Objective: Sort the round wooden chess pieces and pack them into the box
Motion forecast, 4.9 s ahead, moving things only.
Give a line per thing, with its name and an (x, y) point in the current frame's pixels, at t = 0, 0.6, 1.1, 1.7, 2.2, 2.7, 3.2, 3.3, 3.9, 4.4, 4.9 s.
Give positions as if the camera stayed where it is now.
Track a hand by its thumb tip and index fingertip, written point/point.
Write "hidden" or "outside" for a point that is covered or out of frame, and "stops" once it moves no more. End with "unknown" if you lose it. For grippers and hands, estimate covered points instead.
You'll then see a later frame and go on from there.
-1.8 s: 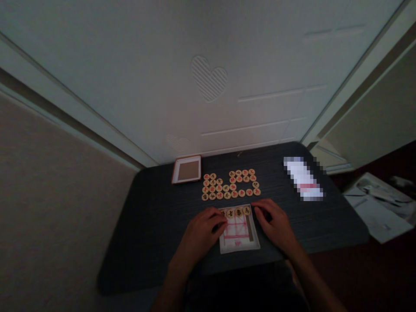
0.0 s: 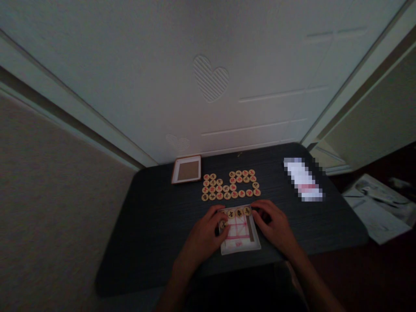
round wooden chess piece with black character: (205, 198) (205, 198) (205, 198) (205, 198) (205, 198) (205, 198) (205, 199) (205, 200) (204, 204) (200, 203) (200, 205)
left hand: (226, 227)/(229, 222) (227, 228)/(230, 222) (227, 227)/(230, 222) (228, 227)/(230, 222) (210, 210)/(210, 204) (205, 205)/(205, 199) (205, 205)/(205, 201) (205, 206)/(204, 202) (206, 208)/(205, 203) (203, 206)/(202, 200) (205, 207)/(200, 204)

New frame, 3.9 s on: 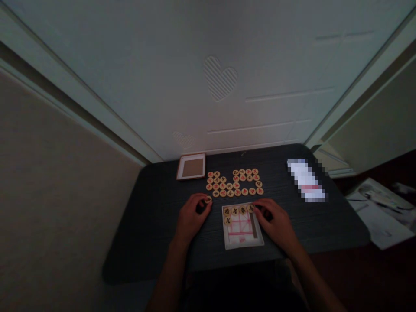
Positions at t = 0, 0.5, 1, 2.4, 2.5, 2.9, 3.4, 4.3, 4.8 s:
round wooden chess piece with black character: (208, 200) (205, 199) (204, 201) (217, 209) (216, 209) (217, 200) (253, 208) (261, 203) (229, 221)
left hand: (209, 204)/(208, 199) (207, 202)/(206, 196) (209, 203)/(204, 200) (220, 215)/(220, 213) (218, 213)/(219, 211) (215, 207)/(216, 200) (249, 214)/(247, 210) (224, 228)/(226, 218) (224, 233)/(227, 223)
right hand: (257, 210)/(253, 205) (257, 210)/(253, 206) (257, 210)/(253, 206) (256, 211)/(253, 204) (256, 211)/(252, 204) (255, 209)/(251, 204) (258, 214)/(256, 201) (264, 207)/(258, 199) (235, 226)/(232, 222)

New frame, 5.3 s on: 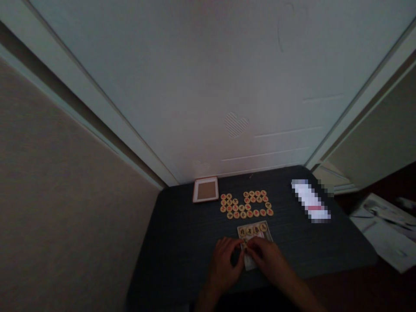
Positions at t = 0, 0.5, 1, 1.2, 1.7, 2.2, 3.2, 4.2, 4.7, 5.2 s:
left hand: (242, 253)/(245, 243) (242, 253)/(244, 243) (241, 253)/(244, 241) (241, 253)/(244, 241) (241, 252)/(245, 241) (241, 251)/(244, 241) (223, 205)/(226, 201) (228, 202)/(229, 203) (230, 202)/(227, 203) (232, 202)/(226, 203)
right hand: (249, 249)/(247, 252) (250, 249)/(246, 250) (250, 249)/(248, 249) (250, 250)/(247, 250) (252, 254)/(246, 251) (252, 253)/(245, 249) (283, 233)/(279, 227) stops

